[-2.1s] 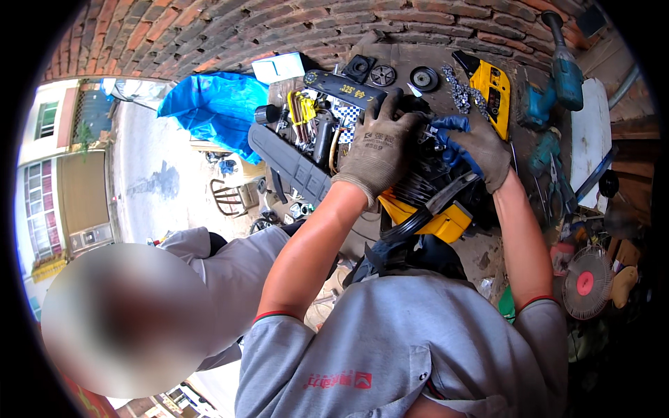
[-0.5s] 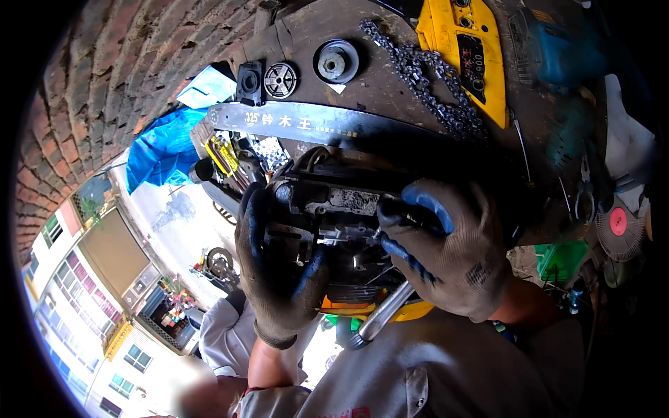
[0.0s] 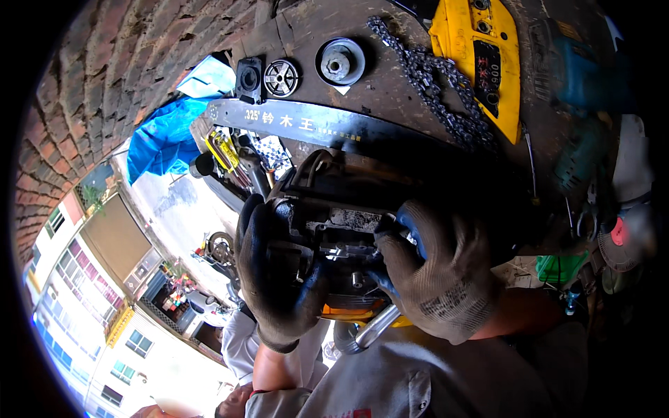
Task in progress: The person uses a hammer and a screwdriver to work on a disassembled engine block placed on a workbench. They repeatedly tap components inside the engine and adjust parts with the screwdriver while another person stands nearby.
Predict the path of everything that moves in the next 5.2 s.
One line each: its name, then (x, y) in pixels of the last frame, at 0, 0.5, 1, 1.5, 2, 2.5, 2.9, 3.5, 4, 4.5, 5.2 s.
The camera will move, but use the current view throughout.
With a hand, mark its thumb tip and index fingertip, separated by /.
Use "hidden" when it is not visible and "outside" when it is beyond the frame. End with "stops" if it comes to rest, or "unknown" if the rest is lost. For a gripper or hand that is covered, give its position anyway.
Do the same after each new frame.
yellow and black chainsaw body: (340, 246) (343, 234) (358, 236) (362, 239) (365, 236) (367, 237) (372, 238) (369, 229) (377, 227) (384, 217) (386, 202)
small silver metal engine part: (350, 252) (349, 247) (350, 251) (349, 259) (353, 260) (338, 243) (353, 237) (353, 237) (345, 231) (353, 207) hidden
left hand: (315, 267)/(256, 211) (313, 263)/(270, 212) (319, 260)/(314, 239) (327, 254)/(283, 218) (332, 259)/(285, 213) (330, 256)/(277, 208) (323, 243)/(270, 199) (322, 232)/(274, 195) (325, 235)/(268, 197) (332, 232)/(277, 188) (332, 223)/(277, 182)
right hand: (395, 270)/(391, 235) (394, 252)/(393, 229) (395, 254)/(384, 224) (390, 258)/(365, 225) (401, 265)/(350, 250) (390, 258)/(350, 249) (407, 251)/(396, 178) (394, 242)/(381, 177) (369, 223)/(362, 161) (370, 184)/(362, 137) (366, 201)/(353, 152)

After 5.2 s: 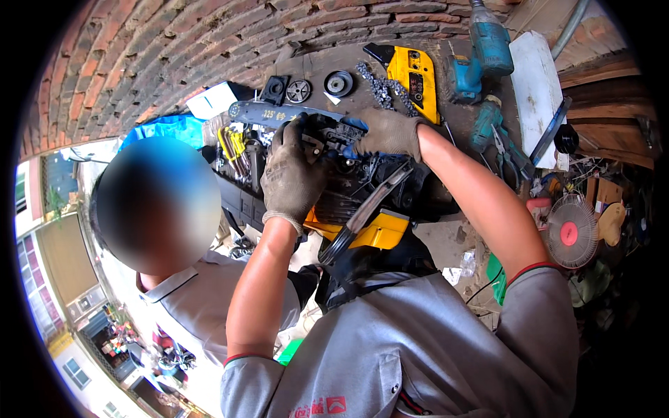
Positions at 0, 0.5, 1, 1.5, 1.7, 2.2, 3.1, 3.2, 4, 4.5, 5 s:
left hand: (328, 156)/(302, 121) (326, 151)/(307, 119) (325, 177)/(293, 131) (378, 262)/(370, 235) (387, 273)/(375, 247) (405, 283)/(405, 258) (399, 308)/(402, 283) (403, 305)/(405, 278) (445, 274)/(454, 265) (327, 262)/(332, 243) (241, 147)/(236, 149)
right hand: (349, 150)/(341, 127) (355, 141)/(347, 108) (502, 214)/(506, 201) (488, 179)/(481, 164) (486, 178)/(479, 166) (486, 186)/(491, 175) (477, 180)/(485, 178) (476, 183)/(484, 181) (452, 286)/(455, 272) (438, 283)/(437, 265) (478, 256)/(481, 251)

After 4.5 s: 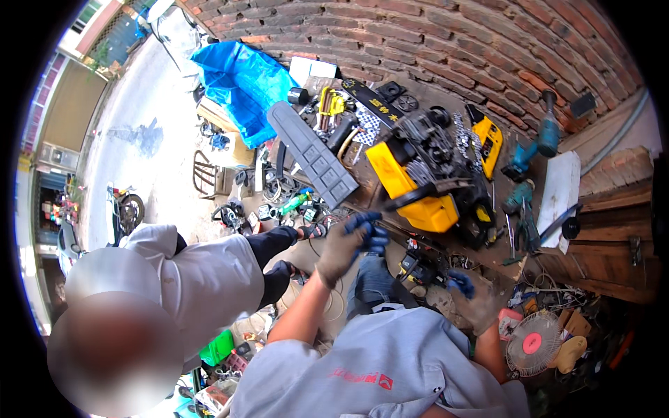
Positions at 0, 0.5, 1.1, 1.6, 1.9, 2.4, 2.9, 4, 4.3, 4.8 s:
thin screwdriver with blue handle: (511, 238) (511, 238) (511, 238) (511, 238) (511, 238) (508, 237) (522, 243) (468, 162) (463, 159) (475, 217)
left hand: (370, 225)/(378, 215) (330, 113)/(321, 113) (330, 112)/(322, 114) (309, 135)/(314, 126) (325, 155)/(330, 142) (355, 239)/(365, 232) (384, 244)/(392, 236) (391, 252)/(398, 248) (388, 250)/(394, 251) (397, 239)/(396, 227)
right hand: (450, 288)/(454, 274) (475, 295)/(477, 295) (475, 307)/(478, 306) (492, 287)/(498, 286) (503, 257)/(509, 255) (501, 249)/(504, 248) (503, 257)/(506, 249) (472, 171)/(476, 163) (466, 168)/(469, 162) (478, 223)/(481, 206)

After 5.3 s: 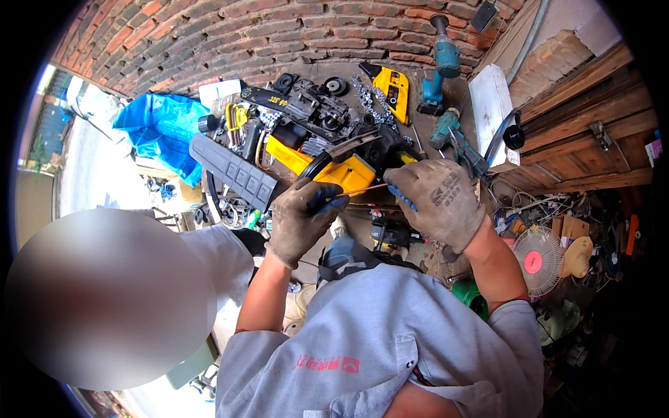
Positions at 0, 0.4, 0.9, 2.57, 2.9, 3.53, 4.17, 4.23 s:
thin screwdriver with blue handle: (374, 187) (353, 188) (344, 140) (319, 100) (320, 98) (331, 97) (320, 102) (322, 103)
left hand: (342, 203)/(334, 191) (336, 195)/(329, 192) (326, 160)/(324, 147) (321, 125)/(326, 115) (325, 123)/(322, 113) (325, 110)/(327, 101) (318, 114)/(319, 111) (318, 114)/(318, 110)
right hand: (404, 197)/(394, 175) (383, 204)/(370, 185) (373, 136)/(361, 131) (339, 107)/(334, 94) (334, 109)/(329, 97) (332, 104)/(331, 92) (337, 90)/(320, 95) (333, 89)/(322, 98)

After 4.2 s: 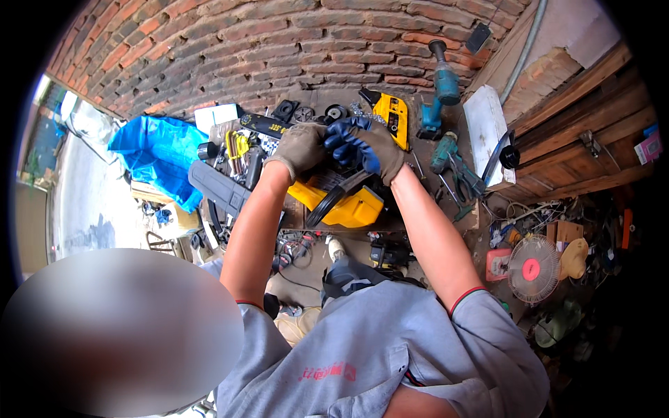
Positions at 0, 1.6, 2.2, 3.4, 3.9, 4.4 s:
thin screwdriver with blue handle: (331, 136) (336, 132) (344, 142) stops
left hand: (324, 146)/(324, 141) (331, 144)/(326, 127) (357, 175)/(345, 166) (361, 179)/(351, 176) (361, 179)/(350, 174) (367, 181)/(351, 177)

